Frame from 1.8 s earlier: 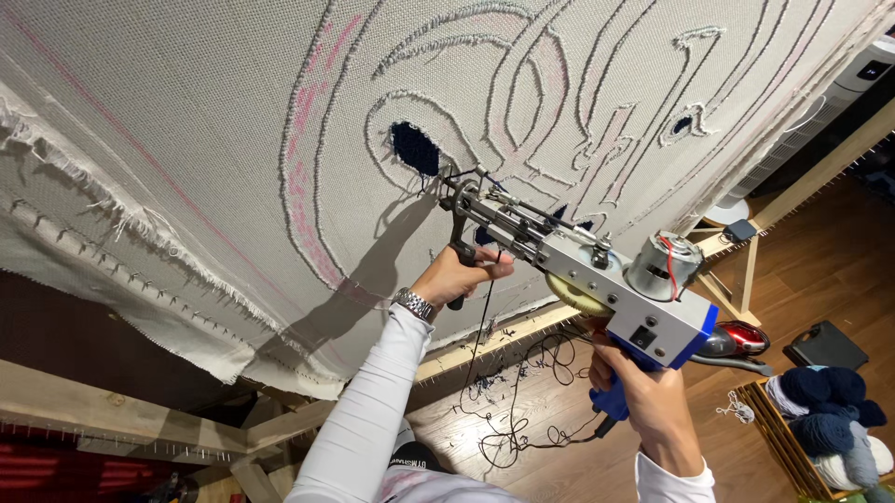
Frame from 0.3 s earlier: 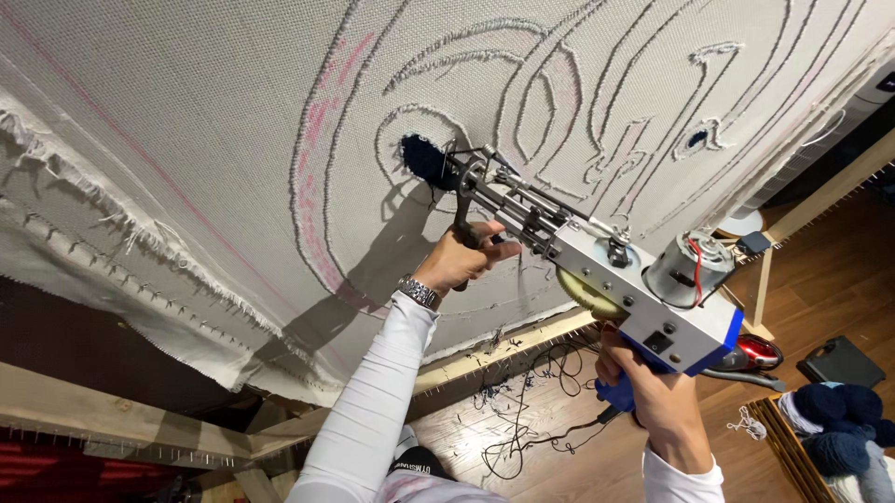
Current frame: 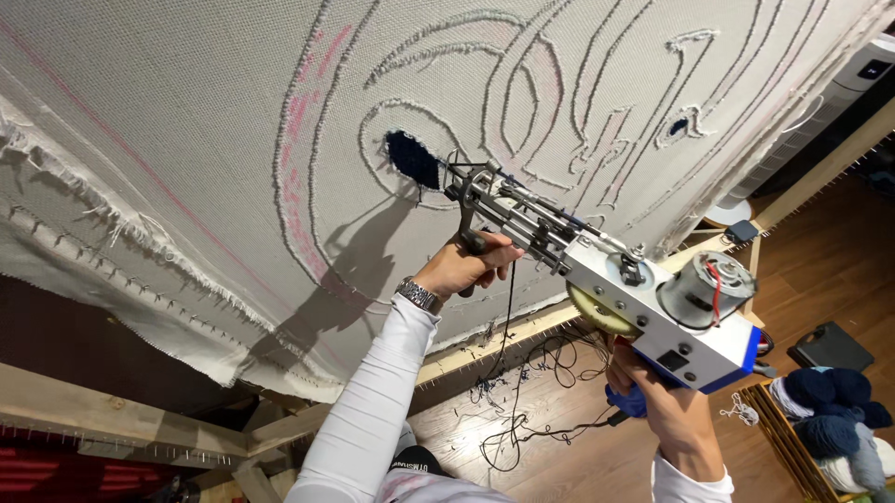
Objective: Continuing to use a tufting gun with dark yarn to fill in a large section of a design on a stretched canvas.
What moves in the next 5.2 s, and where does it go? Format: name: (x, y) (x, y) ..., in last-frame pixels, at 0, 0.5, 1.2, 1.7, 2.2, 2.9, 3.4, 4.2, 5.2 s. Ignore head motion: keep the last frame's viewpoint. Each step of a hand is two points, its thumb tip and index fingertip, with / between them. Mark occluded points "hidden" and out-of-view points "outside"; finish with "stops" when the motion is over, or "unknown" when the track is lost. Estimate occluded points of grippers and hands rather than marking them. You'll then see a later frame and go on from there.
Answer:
silver and blue tufting gun: (620, 291) (622, 301) (585, 278) (571, 256) (577, 245) (640, 296) (615, 297) (575, 268) (583, 252)
dark yarn strand: (509, 305) (504, 323) (486, 306) (486, 289) (503, 285) (513, 314) (498, 320) (482, 298) (491, 285)
left hand: (521, 257)/(516, 269) (526, 289)/(519, 284) (509, 271)/(506, 267) (492, 251)/(484, 255) (495, 237)/(464, 254) (539, 270)/(545, 267) (526, 291)/(522, 298) (502, 263)/(486, 247) (501, 236)/(491, 225)
right hand: (623, 363)/(620, 344) (628, 373)/(614, 356) (591, 346)/(593, 346) (575, 325)/(570, 320) (581, 316)/(586, 311) (642, 368)/(648, 371) (620, 370)/(628, 373) (581, 333)/(571, 324) (586, 317)/(594, 320)

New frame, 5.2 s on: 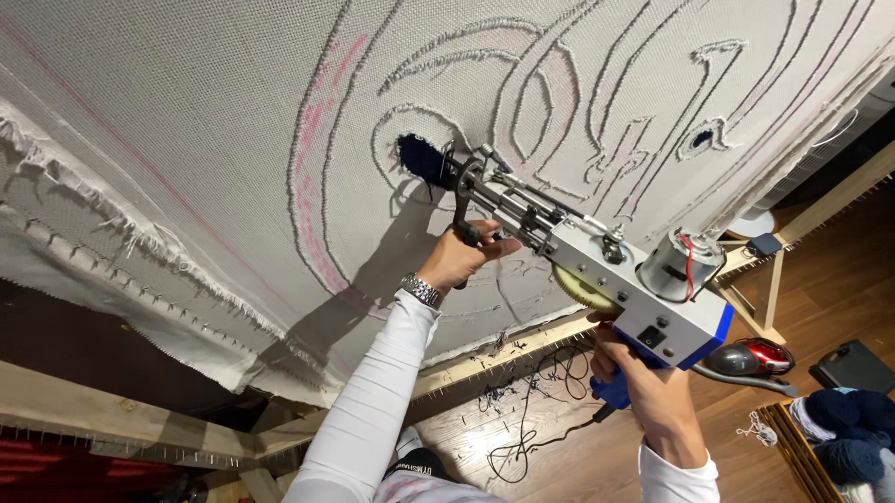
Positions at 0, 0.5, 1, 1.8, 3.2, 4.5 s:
silver and blue tufting gun: (603, 271) (639, 308) (673, 331) (640, 334) (610, 297) (607, 276)
dark yarn strand: (505, 300) (543, 332) (549, 358) (525, 369) (506, 324) (505, 301)
left hand: (516, 250)/(506, 238) (532, 279)/(532, 267) (559, 312)/(551, 307) (540, 343)/(537, 340) (523, 294)/(524, 279) (514, 253)/(484, 257)
right hand: (605, 341)/(613, 344) (644, 382)/(652, 392) (674, 409)/(676, 401) (651, 408)/(642, 405) (616, 364)/(615, 365) (606, 341)/(597, 338)

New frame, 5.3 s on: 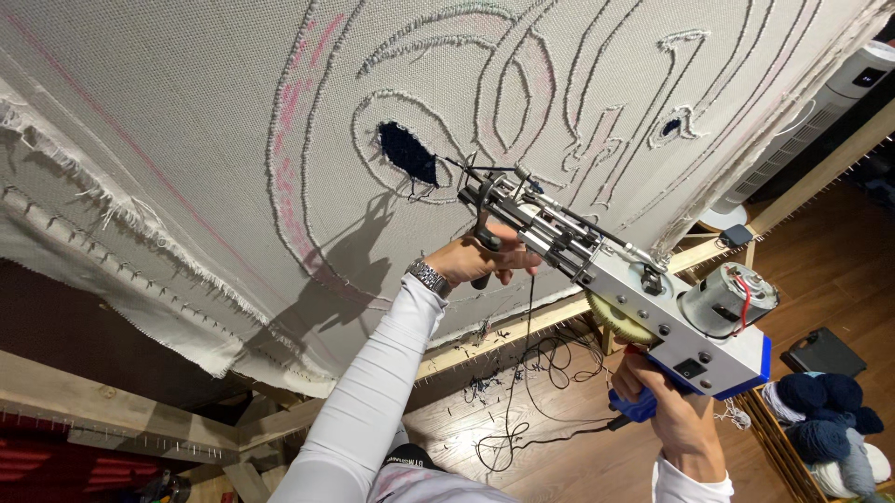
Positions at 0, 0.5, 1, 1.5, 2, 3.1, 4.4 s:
silver and blue tufting gun: (633, 293) (651, 304) (652, 301) (647, 304) (614, 293) (600, 285) (574, 251)
dark yarn strand: (530, 307) (524, 313) (526, 306) (526, 306) (526, 306) (484, 306) (488, 270)
left hand: (532, 267)/(530, 274) (549, 278)/(552, 279) (454, 209)/(441, 206) (410, 164)/(412, 165) (495, 274)/(493, 252) (517, 274)/(508, 264) (497, 232)/(471, 236)
right hand: (634, 367)/(631, 356) (648, 377)/(631, 363) (652, 374)/(634, 362) (646, 377)/(626, 362) (617, 366)/(614, 355) (604, 356)/(602, 360) (577, 316)/(572, 313)

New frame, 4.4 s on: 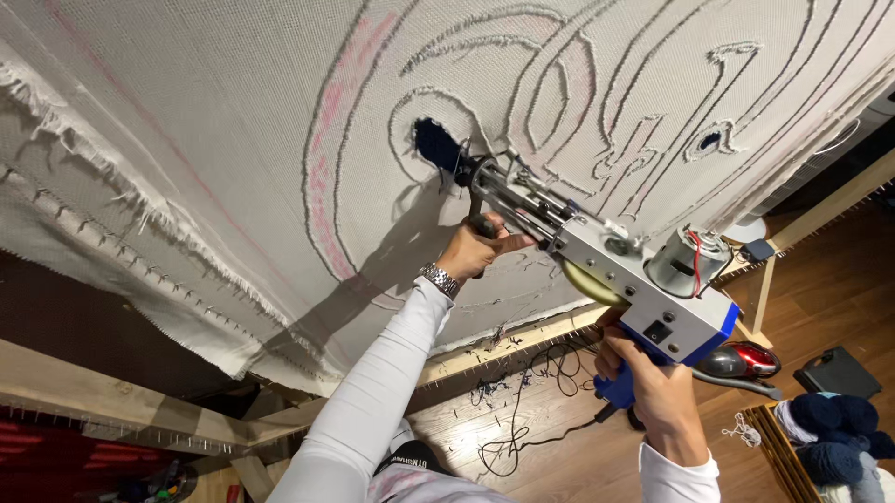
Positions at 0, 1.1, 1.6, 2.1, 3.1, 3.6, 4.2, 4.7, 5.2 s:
silver and blue tufting gun: (610, 270) (683, 333) (668, 333) (656, 359) (485, 342) (345, 377) (378, 382) (480, 353) (602, 321)
dark yarn strand: (536, 296) (637, 364) (591, 350) (616, 391) outside (844, 369) (660, 370) (562, 365) (562, 365)
left hand: (528, 245)/(500, 247) (572, 301)/(566, 306) (558, 310)/(550, 303) (565, 321)/(549, 327) (452, 340)/(465, 318) (331, 398)/(332, 374) (358, 394)/(351, 358) (444, 362)/(424, 383) (503, 319)/(497, 329)
right hand: (611, 339)/(606, 335) (684, 406)/(669, 391) (682, 418)/(672, 408) (767, 382)/(755, 402) outside unknown

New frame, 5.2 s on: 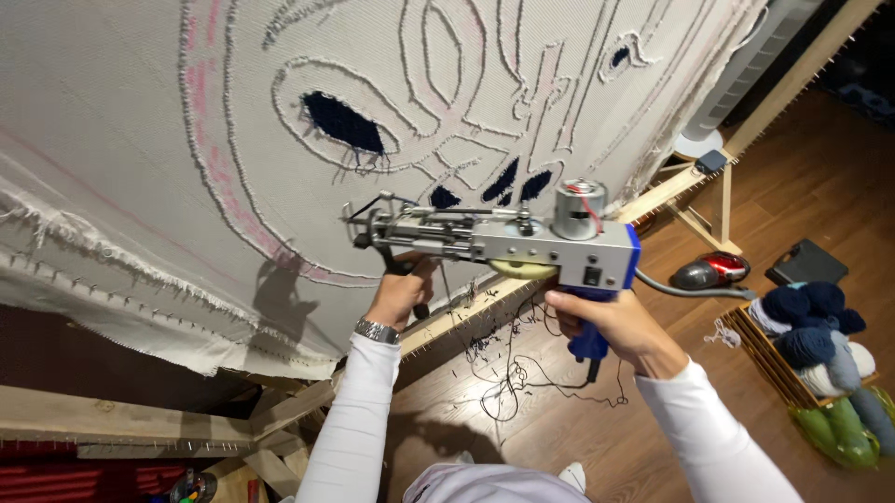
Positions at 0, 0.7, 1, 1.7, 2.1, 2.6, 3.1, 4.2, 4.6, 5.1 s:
silver and blue tufting gun: (523, 247) (550, 247) (543, 243) (531, 229) (524, 216) (541, 226) (557, 235) (524, 208) (521, 200) (527, 186)
left hand: (440, 266)/(436, 276) (457, 227)/(448, 227) (448, 229)/(442, 229) (437, 217)/(431, 217) (426, 205)/(426, 201) (440, 217)/(439, 209) (455, 219)/(453, 213) (427, 209)/(429, 192) (421, 210)/(425, 189) (417, 200)/(418, 180)
right hand: (551, 305)/(560, 316) (555, 311)/(563, 336) (549, 308)/(553, 324) (536, 297)/(531, 295) (530, 280)/(521, 272) (548, 289)/(546, 295) (573, 298)/(572, 294) (531, 257)/(538, 272) (527, 250)/(525, 252) (535, 242)/(529, 241)

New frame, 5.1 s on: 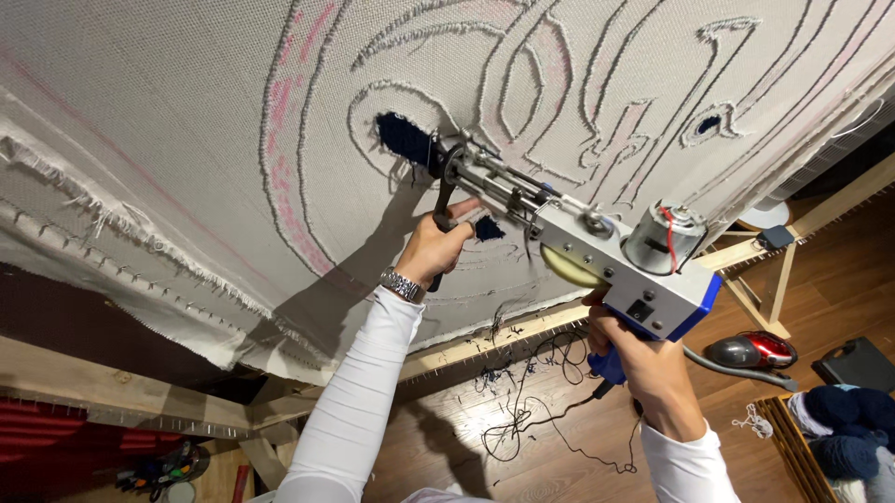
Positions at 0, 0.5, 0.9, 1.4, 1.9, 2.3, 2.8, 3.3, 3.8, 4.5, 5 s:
silver and blue tufting gun: (590, 253) (603, 261) (643, 292) (659, 313) (681, 319) (638, 300) (624, 291) (586, 272) (588, 265) (613, 280) (663, 313)
dark yarn strand: (499, 300) (511, 289) (518, 319) (525, 344) (537, 344) (506, 334) (496, 327) (487, 305) (492, 296) (495, 318) (522, 345)
left hand: (467, 241)/(471, 217) (498, 241)/(493, 220) (528, 267)/(540, 268) (545, 285)/(561, 285) (550, 295)/(569, 293) (528, 295)/(539, 295) (527, 285)/(523, 293) (504, 244)/(501, 254) (503, 238)/(506, 238) (524, 255)/(520, 247) (545, 284)/(564, 281)
right hand: (590, 318)/(584, 316) (603, 332)/(606, 345) (646, 365)/(649, 363) (657, 390)/(655, 373) (674, 394)/(663, 376) (637, 377)/(640, 377) (625, 362)/(626, 364) (599, 341)/(597, 329) (596, 330)/(590, 329) (615, 352)/(623, 383) (666, 392)/(668, 379)

